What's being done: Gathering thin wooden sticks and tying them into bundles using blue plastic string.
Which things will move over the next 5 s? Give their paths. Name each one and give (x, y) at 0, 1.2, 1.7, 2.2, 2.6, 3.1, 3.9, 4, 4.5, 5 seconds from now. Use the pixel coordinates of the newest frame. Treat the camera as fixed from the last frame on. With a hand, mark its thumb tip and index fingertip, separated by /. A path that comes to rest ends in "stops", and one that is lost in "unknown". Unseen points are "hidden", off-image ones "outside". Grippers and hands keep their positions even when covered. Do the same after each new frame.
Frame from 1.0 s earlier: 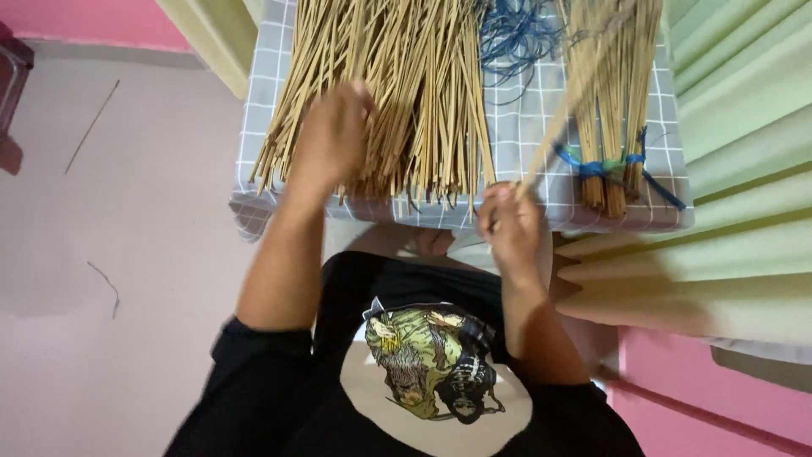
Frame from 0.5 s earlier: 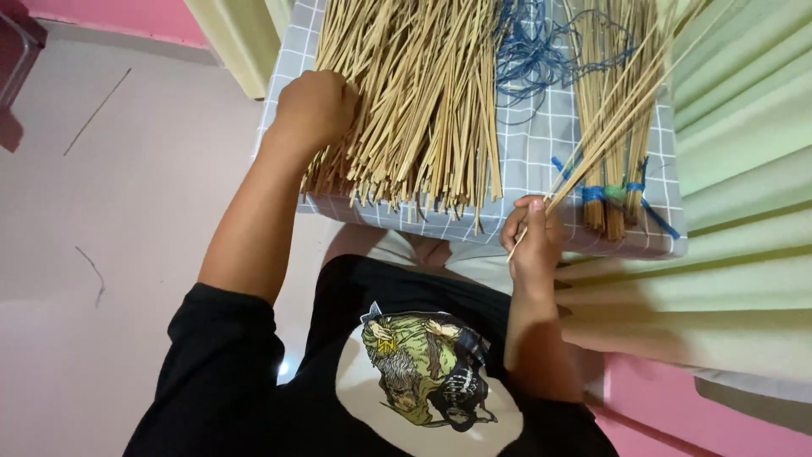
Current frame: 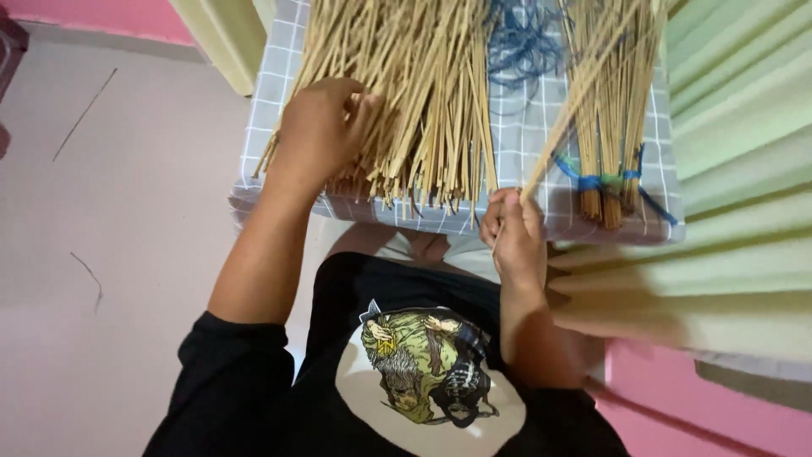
small bunch of thin wooden sticks: (571, 104) (599, 111) (584, 104) (488, 116) (569, 99) (585, 104) (532, 112) (478, 129) (331, 89) (345, 83)
single thin wooden stick: hidden hidden hidden (448, 147) (366, 88) hidden hidden hidden hidden hidden
left hand: (364, 99)/(359, 90) (363, 79)/(366, 82) (368, 65)/(356, 67) (446, 187)/(459, 190) (363, 112)/(368, 124) (346, 102)/(322, 133) (404, 179)/(409, 174) (438, 217)/(446, 200) (334, 166)/(349, 168) (343, 161)/(356, 158)
right hand: (514, 191)/(493, 198) (527, 197)/(508, 201) (520, 195)/(500, 199) (465, 208)/(450, 231) (515, 196)/(490, 201) (532, 196)/(508, 200) (505, 200)/(479, 203) (474, 215)/(448, 220) (497, 166)/(481, 163) (440, 122)/(453, 90)

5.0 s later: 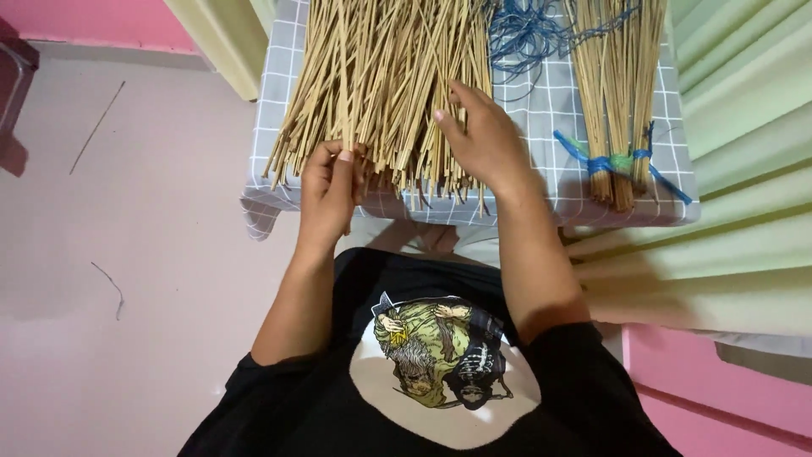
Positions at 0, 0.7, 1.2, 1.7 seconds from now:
single thin wooden stick: hidden (533, 94) (526, 124) (482, 87)
left hand: (347, 154)/(360, 150) (368, 108)/(375, 108) (307, 140)/(314, 137) (330, 96)/(335, 104)
right hand: (443, 111)/(454, 79) (541, 129)/(526, 128) (556, 195)/(546, 178) (497, 138)/(494, 109)

